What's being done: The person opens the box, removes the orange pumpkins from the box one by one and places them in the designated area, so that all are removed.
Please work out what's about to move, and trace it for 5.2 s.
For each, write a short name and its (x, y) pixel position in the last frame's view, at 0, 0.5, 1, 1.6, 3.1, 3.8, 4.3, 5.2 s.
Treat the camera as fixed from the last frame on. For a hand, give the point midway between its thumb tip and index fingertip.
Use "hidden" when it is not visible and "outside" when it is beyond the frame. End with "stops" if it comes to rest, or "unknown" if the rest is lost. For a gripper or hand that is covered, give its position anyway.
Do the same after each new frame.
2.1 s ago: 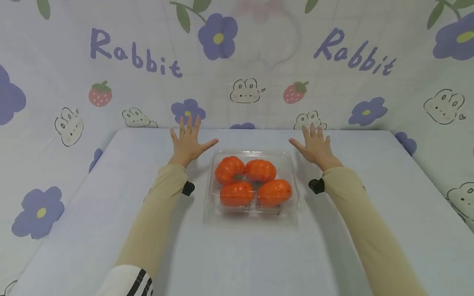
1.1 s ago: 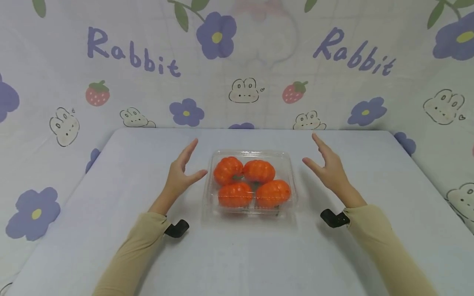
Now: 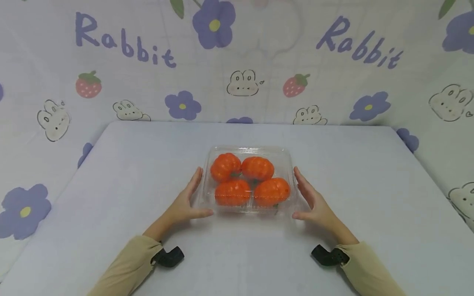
right hand: (292, 190) (290, 191) (291, 190) (291, 189) (295, 182) (299, 167) (298, 151) (293, 135)

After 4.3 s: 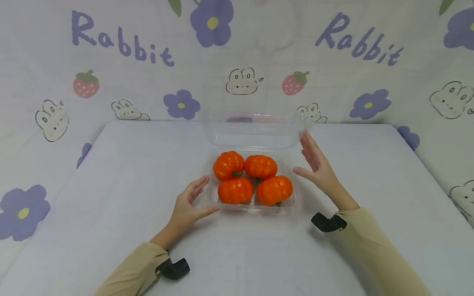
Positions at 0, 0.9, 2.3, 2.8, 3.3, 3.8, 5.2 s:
right hand: (297, 150) (292, 134) (283, 143) (284, 145) (286, 143) (293, 131) (294, 169)

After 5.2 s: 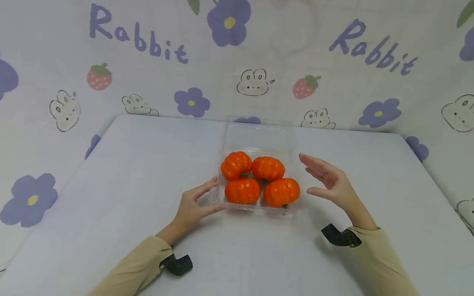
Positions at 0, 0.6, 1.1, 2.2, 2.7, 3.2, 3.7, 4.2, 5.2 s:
small orange pumpkin: (281, 192) (281, 192) (281, 190) (278, 191) (280, 189) (284, 184) (286, 183) stops
right hand: (302, 172) (291, 184) (287, 186) (281, 189) (285, 185) (291, 183) (291, 179) (292, 181) (291, 176)

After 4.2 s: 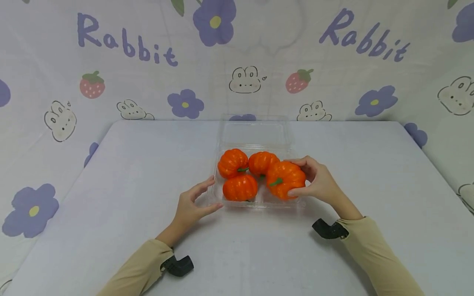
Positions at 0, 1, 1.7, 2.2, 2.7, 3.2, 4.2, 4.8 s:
small orange pumpkin: (286, 180) (285, 179) (299, 166) (306, 162) (316, 156) (324, 154) (330, 157) (325, 161)
right hand: (289, 177) (288, 171) (301, 159) (308, 155) (318, 151) (325, 148) (331, 151) (327, 155)

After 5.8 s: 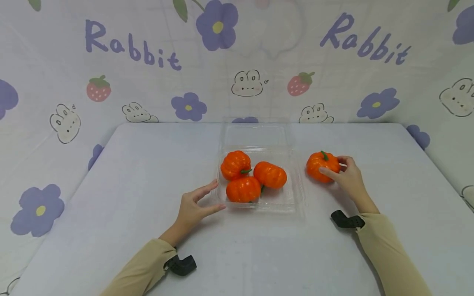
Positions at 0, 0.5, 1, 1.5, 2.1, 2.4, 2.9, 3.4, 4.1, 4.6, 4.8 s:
small orange pumpkin: (270, 175) (270, 175) (270, 175) (270, 175) (270, 175) (270, 175) (270, 175) (270, 174) (275, 169) stops
right hand: (325, 161) (323, 161) (323, 161) (324, 160) (325, 154) (312, 155) (286, 165) (272, 171) (275, 171) (279, 168) (281, 167)

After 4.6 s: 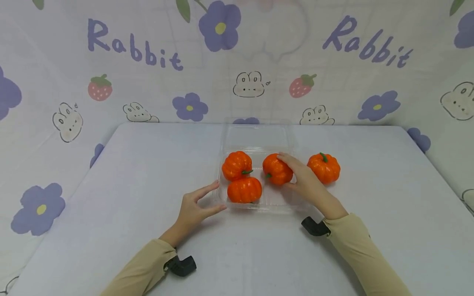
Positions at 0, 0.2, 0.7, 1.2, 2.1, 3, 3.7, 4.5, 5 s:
small orange pumpkin: (278, 169) (279, 169) (277, 166) (275, 164) (292, 159) (325, 149) (356, 148) (364, 165) (361, 173)
right hand: (280, 170) (282, 168) (281, 165) (281, 163) (294, 156) (326, 148) (357, 149) (362, 164) (360, 171)

